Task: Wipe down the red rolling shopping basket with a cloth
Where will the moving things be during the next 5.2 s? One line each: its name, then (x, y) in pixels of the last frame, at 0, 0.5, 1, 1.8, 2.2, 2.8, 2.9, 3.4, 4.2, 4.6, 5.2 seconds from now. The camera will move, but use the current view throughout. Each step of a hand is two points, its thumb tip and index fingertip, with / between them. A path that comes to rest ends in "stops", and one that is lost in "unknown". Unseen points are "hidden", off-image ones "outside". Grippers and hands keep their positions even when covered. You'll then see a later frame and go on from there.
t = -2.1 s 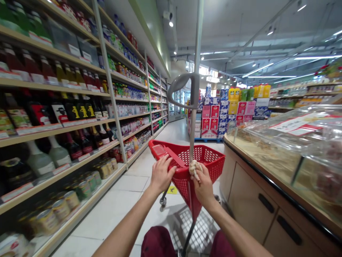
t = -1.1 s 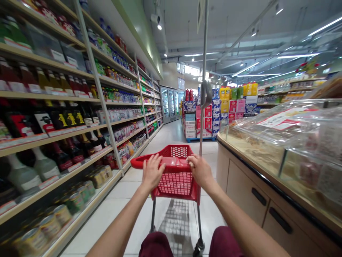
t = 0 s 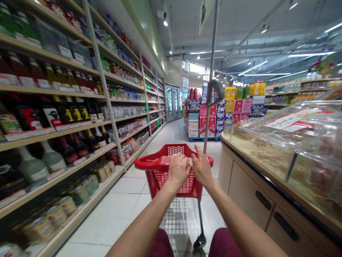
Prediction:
crumpled white cloth: (190, 163) (189, 160) (187, 159) (174, 154) (167, 153) (183, 158) (173, 155) (166, 153) (186, 158) (185, 157) (148, 156)
left hand: (190, 165)/(191, 158) (185, 162)/(183, 151) (184, 159)/(183, 154) (177, 157)/(178, 154) (171, 159)/(174, 154) (181, 164)/(185, 159) (172, 163)/(175, 157) (170, 160)/(172, 154) (184, 164)/(187, 158) (183, 164)/(186, 158) (156, 159)/(159, 154)
right hand: (193, 154)/(193, 145) (195, 159)/(193, 150) (194, 162)/(192, 152) (196, 165)/(196, 154) (196, 166)/(195, 154) (194, 167)/(192, 157) (195, 168)/(193, 158) (197, 169)/(193, 161) (199, 169)/(195, 161) stops

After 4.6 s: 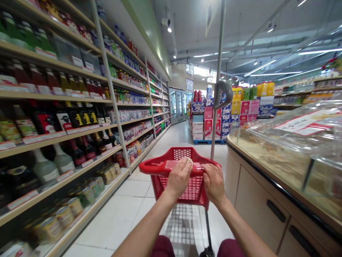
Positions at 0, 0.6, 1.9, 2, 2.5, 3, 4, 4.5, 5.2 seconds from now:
red rolling shopping basket: (180, 175) (181, 175) (185, 177) (184, 175) (188, 180) (189, 182) (189, 184) (191, 181) (191, 180)
crumpled white cloth: (189, 162) (151, 161) (188, 172) (207, 171) (204, 171) (172, 178) (154, 180) (181, 179) (189, 177)
left hand: (187, 169)/(190, 163) (159, 164)/(162, 159) (189, 178)/(193, 171) (203, 181)/(208, 173) (200, 180)/(204, 172) (171, 184)/(177, 178) (156, 186)/(162, 177) (176, 187)/(181, 179) (191, 184)/(196, 176)
right hand: (205, 174)/(201, 166) (205, 173)/(200, 167) (211, 176)/(204, 169) (217, 177)/(210, 170) (225, 172)/(222, 171) (209, 179)/(205, 174) (212, 180)/(207, 177) (214, 179)/(209, 175) (240, 173)/(236, 165)

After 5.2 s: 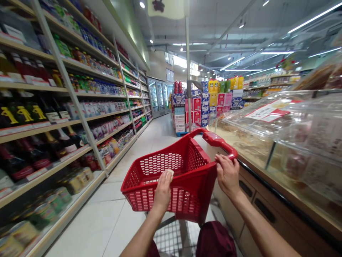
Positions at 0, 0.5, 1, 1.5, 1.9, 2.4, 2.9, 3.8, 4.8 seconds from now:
red rolling shopping basket: (172, 177) (171, 177) (169, 179) (169, 177) (170, 177) (172, 179) (174, 180) (178, 183) (176, 180)
crumpled white cloth: (169, 173) (201, 168) (205, 158) (213, 169) (201, 191) (189, 179) (169, 173) (133, 197) (167, 201)
left hand: (172, 181)/(177, 171) (190, 170)/(201, 164) (169, 190)/(171, 175) (167, 188)/(170, 173) (164, 189)/(166, 173) (151, 194)/(153, 178) (142, 198)/(144, 181) (118, 208)/(127, 187) (142, 200)/(150, 183)
right hand: (219, 164)/(215, 156) (203, 176)/(204, 164) (213, 167)/(204, 162) (218, 186)/(211, 176) (209, 199)/(199, 192) (195, 194)/(187, 187) (175, 192)/(166, 187) (131, 212)/(128, 209) (165, 208)/(159, 205)

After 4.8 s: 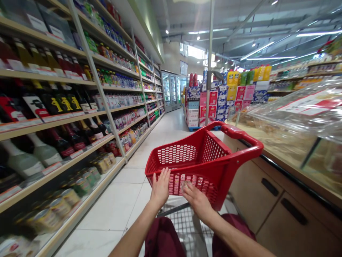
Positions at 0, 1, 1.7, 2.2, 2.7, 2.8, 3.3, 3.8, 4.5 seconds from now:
red rolling shopping basket: (195, 169) (193, 164) (191, 164) (189, 164) (190, 163) (191, 163) (190, 162) (190, 164) (191, 165)
crumpled white cloth: (186, 187) (214, 167) (227, 156) (230, 167) (232, 177) (252, 153) (266, 140) (243, 145) (245, 138)
left hand: (164, 183)/(170, 170) (197, 180)/(199, 165) (197, 177)/(198, 163) (190, 181)/(193, 163) (188, 181)/(193, 163) unknown
right hand: (185, 193)/(179, 190) (220, 179)/(213, 170) (228, 172)/(220, 165) unknown

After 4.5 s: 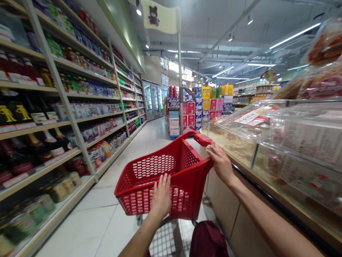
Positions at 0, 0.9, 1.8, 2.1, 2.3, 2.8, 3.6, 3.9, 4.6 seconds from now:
red rolling shopping basket: (165, 178) (166, 178) (168, 170) (169, 165) (170, 163) (169, 159) (169, 162) (170, 161) (178, 159)
crumpled white cloth: (209, 148) (202, 153) (196, 153) (190, 151) (173, 163) (166, 167) (165, 178) (176, 173) (173, 178)
left hand: (163, 197)/(169, 176) (167, 197)/(170, 175) (157, 192)/(157, 175) (158, 192)/(160, 174) (159, 192)/(160, 175) (154, 198)/(155, 180) (157, 202)/(158, 184) (147, 194)/(150, 179) (161, 195)/(167, 181)
right hand: (207, 160)/(200, 155) (202, 163)/(195, 157) (198, 164)/(191, 158) (189, 161)/(182, 156) (178, 166)/(172, 163) (171, 170)/(165, 167) (170, 184)/(163, 180) (178, 180)/(173, 176) (172, 188)/(165, 181)

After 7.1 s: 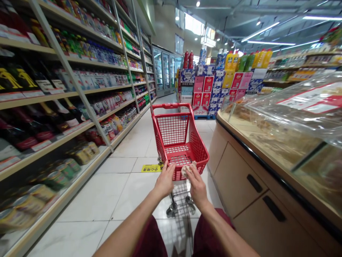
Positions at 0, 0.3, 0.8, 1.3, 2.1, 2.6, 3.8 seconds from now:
crumpled white cloth: (185, 171) (184, 179) (179, 162) (184, 164) (207, 157) (194, 159) (201, 159)
right hand: (190, 182)/(183, 174) (184, 184)/(177, 179) (183, 173)/(177, 166) (191, 170)/(184, 164) (210, 162)/(204, 156) (199, 161)/(199, 153) (203, 166)/(198, 159)

